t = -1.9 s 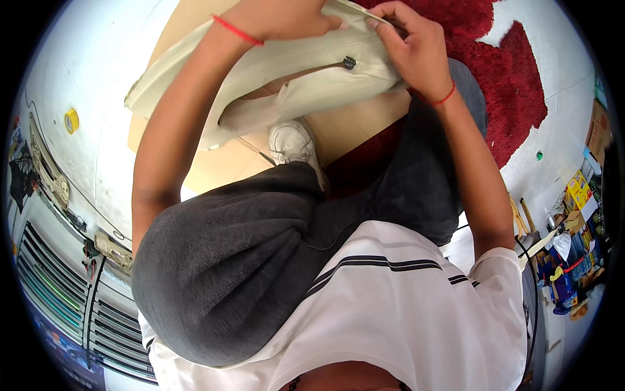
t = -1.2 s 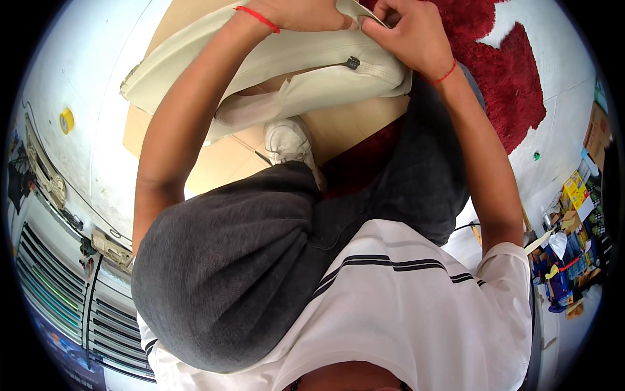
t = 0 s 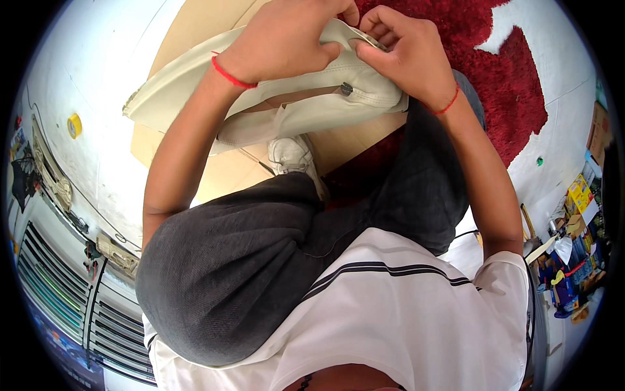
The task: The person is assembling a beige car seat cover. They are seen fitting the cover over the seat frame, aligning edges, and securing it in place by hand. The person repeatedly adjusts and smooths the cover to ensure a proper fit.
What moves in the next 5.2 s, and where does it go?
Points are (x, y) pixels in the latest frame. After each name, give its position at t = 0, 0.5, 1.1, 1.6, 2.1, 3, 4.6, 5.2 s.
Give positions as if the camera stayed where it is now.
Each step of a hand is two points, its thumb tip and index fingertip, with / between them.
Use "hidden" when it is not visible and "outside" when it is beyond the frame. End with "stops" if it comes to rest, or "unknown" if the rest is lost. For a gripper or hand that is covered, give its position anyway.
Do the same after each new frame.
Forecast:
beige cover on molded panel: (273, 88) (270, 79) (273, 104) (272, 90) (245, 85) (211, 77) (230, 100) (234, 94)
left hand: (332, 42)/(349, 18) (337, 32)/(332, 20) (327, 62)/(315, 45) (345, 52)/(336, 44) (301, 32)/(295, 16) (338, 18)/outside (230, 46)/(227, 36) (237, 37)/(237, 25)
right hand: (359, 44)/(367, 29) (375, 43)/(376, 31) (374, 88)/(375, 80) (367, 61)/(364, 48) (369, 47)/(366, 42) outside (297, 35)/(292, 19) (268, 25)/(270, 12)

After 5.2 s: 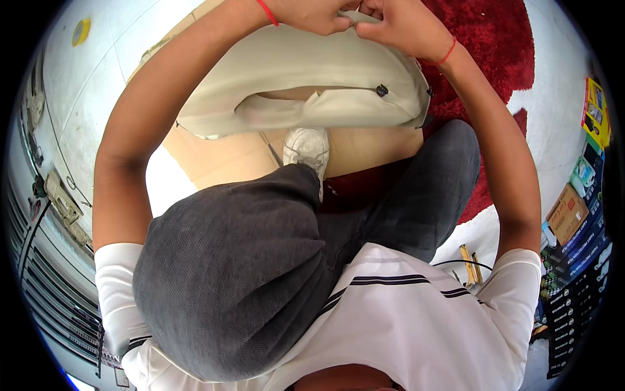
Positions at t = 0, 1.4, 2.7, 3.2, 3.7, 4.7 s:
beige cover on molded panel: (298, 68) (305, 66) (280, 85) (259, 86) (238, 68) (253, 18)
left hand: (336, 20)/(338, 9) (351, 36)/(337, 6) (351, 62)/(336, 45) (324, 27)/(303, 30) (355, 38)/(323, 39) (195, 31)/(162, 29)
right hand: (368, 27)/(371, 17) (408, 54)/(410, 51) (375, 80)/(372, 74) (360, 66)/(362, 75) (353, 64)/(351, 71) outside/(401, 24)

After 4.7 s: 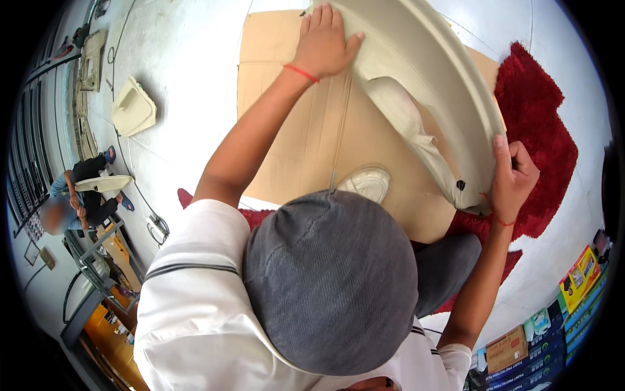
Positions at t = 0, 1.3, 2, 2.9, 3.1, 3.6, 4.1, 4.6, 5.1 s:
beige cover on molded panel: (425, 78) (414, 100) (411, 88) (405, 88) (404, 89) (411, 85) (408, 87) (403, 89) (434, 116)
left hand: (364, 36)/(336, 6) (370, 86)/(377, 63) (363, 62)/(341, 26) (323, 10)/(328, 4) (315, 7)/(326, 3) (335, 8)/outside (323, 24)/(307, 7) (323, 23)/(302, 8) (418, 98)/(409, 64)
right hand: (501, 138)/(505, 166) (485, 175)/(479, 194) (481, 167)/(481, 189) (474, 178)/(479, 199) (476, 180)/(480, 200) (488, 173)/(485, 189) (489, 170)/(487, 190) (482, 172)/(481, 190) (489, 164)/(485, 185)

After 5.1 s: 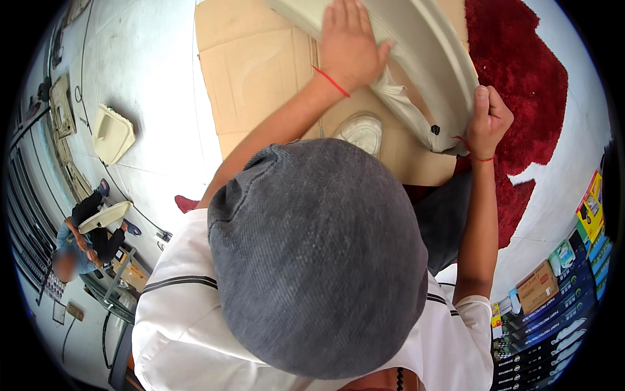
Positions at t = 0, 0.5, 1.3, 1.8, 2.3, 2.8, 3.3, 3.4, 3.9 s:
beige cover on molded panel: (408, 47) (413, 47) (420, 46) (422, 48) (409, 43) (416, 39) (417, 46) (427, 46) (360, 20)
left hand: (386, 34)/(367, 3) (372, 20)/(372, 31) (402, 22)/(403, 29) (388, 1)/(411, 19) (390, 4)/(412, 22) (404, 12)/(412, 31) (396, 1)/(418, 24) (396, 1)/(421, 24) (403, 2)/(422, 19)
right hand: (479, 84)/(482, 108) (488, 72)/(477, 93) (421, 86)/(423, 64) (427, 84)/(422, 68) (411, 30)/(404, 11) outside (457, 154)/(445, 132) (486, 152)/(482, 127) (457, 98)/(444, 87)

